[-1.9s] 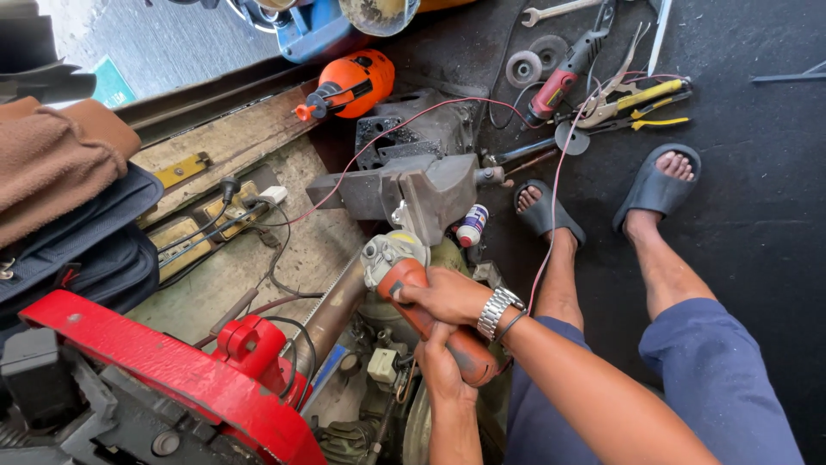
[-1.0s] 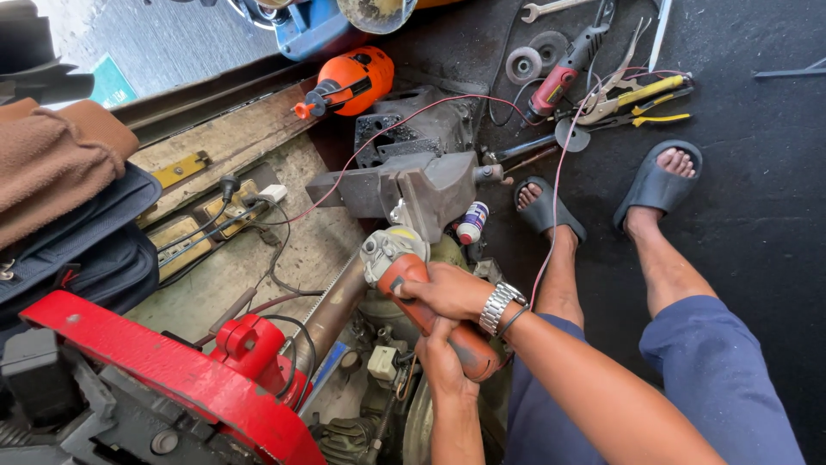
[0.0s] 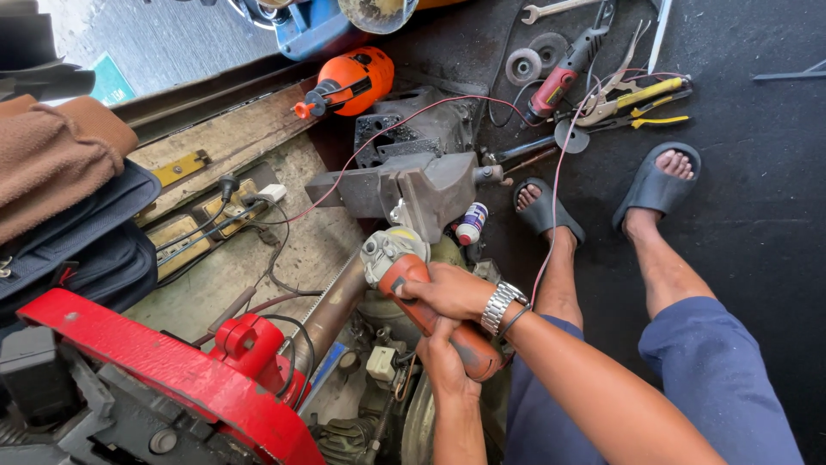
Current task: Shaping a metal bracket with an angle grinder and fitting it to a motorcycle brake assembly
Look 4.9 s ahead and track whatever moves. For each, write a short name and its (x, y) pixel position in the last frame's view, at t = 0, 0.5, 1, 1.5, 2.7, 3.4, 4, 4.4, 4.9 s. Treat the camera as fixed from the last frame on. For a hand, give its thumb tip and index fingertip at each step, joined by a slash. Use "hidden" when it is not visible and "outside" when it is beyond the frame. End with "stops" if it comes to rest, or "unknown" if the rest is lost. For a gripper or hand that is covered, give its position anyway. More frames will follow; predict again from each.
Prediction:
orange angle grinder: (418, 293) (419, 295) (419, 294) (415, 295) (418, 294) (416, 294) (409, 309) (413, 303) (418, 299)
left hand: (457, 310)/(450, 300) (456, 310)/(449, 300) (454, 310)/(448, 298) (451, 311)/(449, 306) (454, 311)/(450, 301) (451, 312)/(448, 303) (442, 329)/(445, 321) (448, 324)/(442, 314) (452, 317)/(448, 313)
right hand: (400, 290)/(426, 296) (398, 290)/(428, 295) (398, 290)/(428, 297) (395, 291)/(427, 297) (398, 291)/(426, 297) (396, 292)/(425, 297) (390, 306)/(422, 313) (392, 299)/(426, 305) (399, 289)/(429, 299)

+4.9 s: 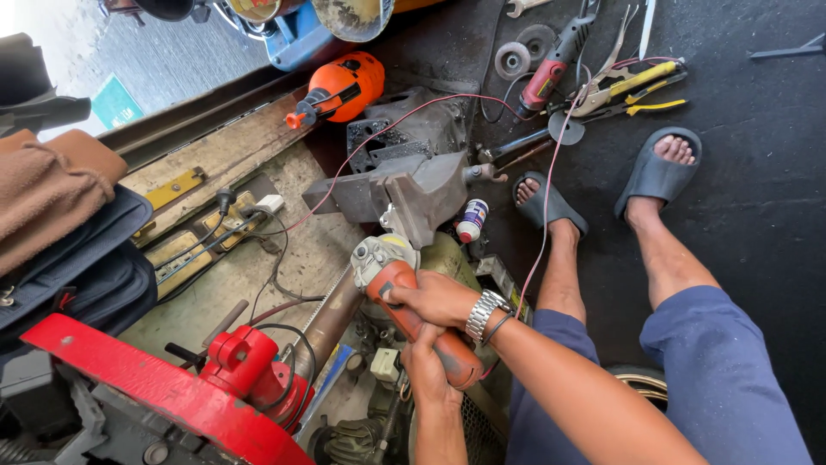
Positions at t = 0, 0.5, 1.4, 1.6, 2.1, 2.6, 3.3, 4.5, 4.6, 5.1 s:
orange angle grinder: (407, 302) (408, 299) (409, 300) (410, 297) (407, 300) (401, 302) (397, 304) (396, 310) (393, 317) (401, 309)
left hand: (442, 318)/(438, 314) (445, 314)/(440, 308) (446, 314)/(440, 307) (446, 313)/(441, 308) (443, 315)/(440, 311) (435, 316)/(433, 312) (432, 319)/(428, 315) (433, 326)/(430, 318) (431, 334)/(427, 330) (437, 328)/(432, 322)
right hand: (386, 294)/(417, 302) (389, 292)/(421, 296) (389, 293)/(422, 296) (389, 292)/(424, 292) (387, 293)/(421, 298) (378, 293)/(419, 294) (376, 293)/(410, 303) (375, 302)/(408, 311) (372, 312)/(403, 320) (382, 301)/(411, 309)

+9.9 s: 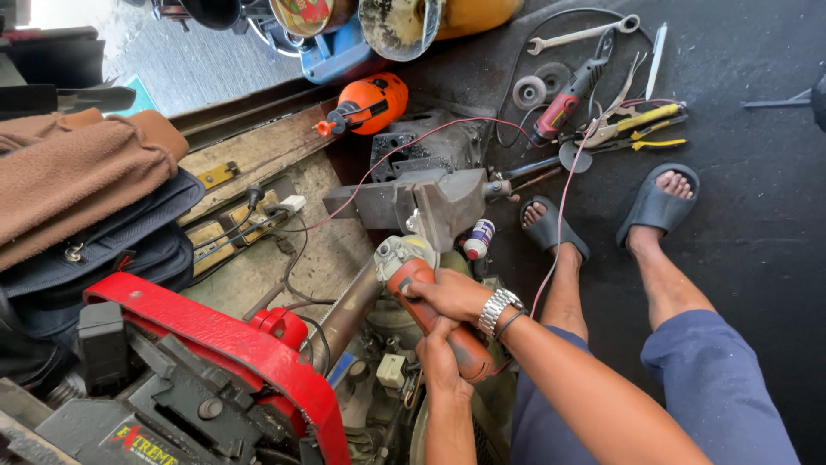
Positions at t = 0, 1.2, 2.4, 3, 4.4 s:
orange angle grinder: (423, 298) (417, 312) (425, 298) (429, 296) (440, 309)
left hand: (457, 316)/(453, 312) (452, 329)/(449, 333) (460, 318)/(454, 312) (467, 310)/(460, 303) (489, 335)/(478, 321)
right hand: (404, 289)/(437, 297) (400, 302)/(433, 311) (407, 288)/(438, 295) (412, 286)/(438, 295) (430, 318)/(444, 311)

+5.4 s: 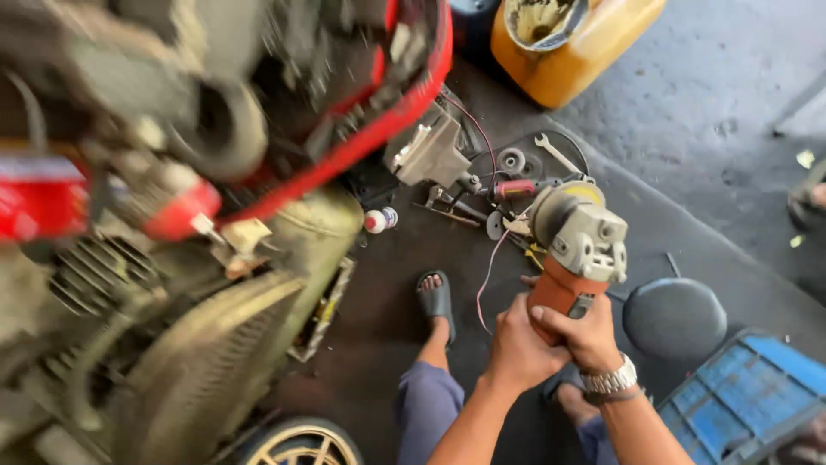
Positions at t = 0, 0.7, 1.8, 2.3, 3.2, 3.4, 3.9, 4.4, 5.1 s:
orange angle grinder: (573, 261) (594, 231) (592, 258) (600, 245) (557, 218) (501, 234) (469, 281) (440, 266) (419, 244)
left hand: (565, 332)/(543, 301) (576, 287)/(566, 252) (579, 303)/(575, 261) (579, 288)/(576, 267) (550, 274)/(542, 241) (523, 298)/(511, 277) (477, 351)/(479, 328) outside outside
right hand: (532, 302)/(539, 276) (565, 256)/(574, 240) (578, 262)/(581, 244) (571, 252)/(598, 241) (524, 249)/(539, 233) (489, 268)/(502, 240) (460, 321)/(475, 282) (448, 287)/(455, 264) (427, 261)/(430, 241)

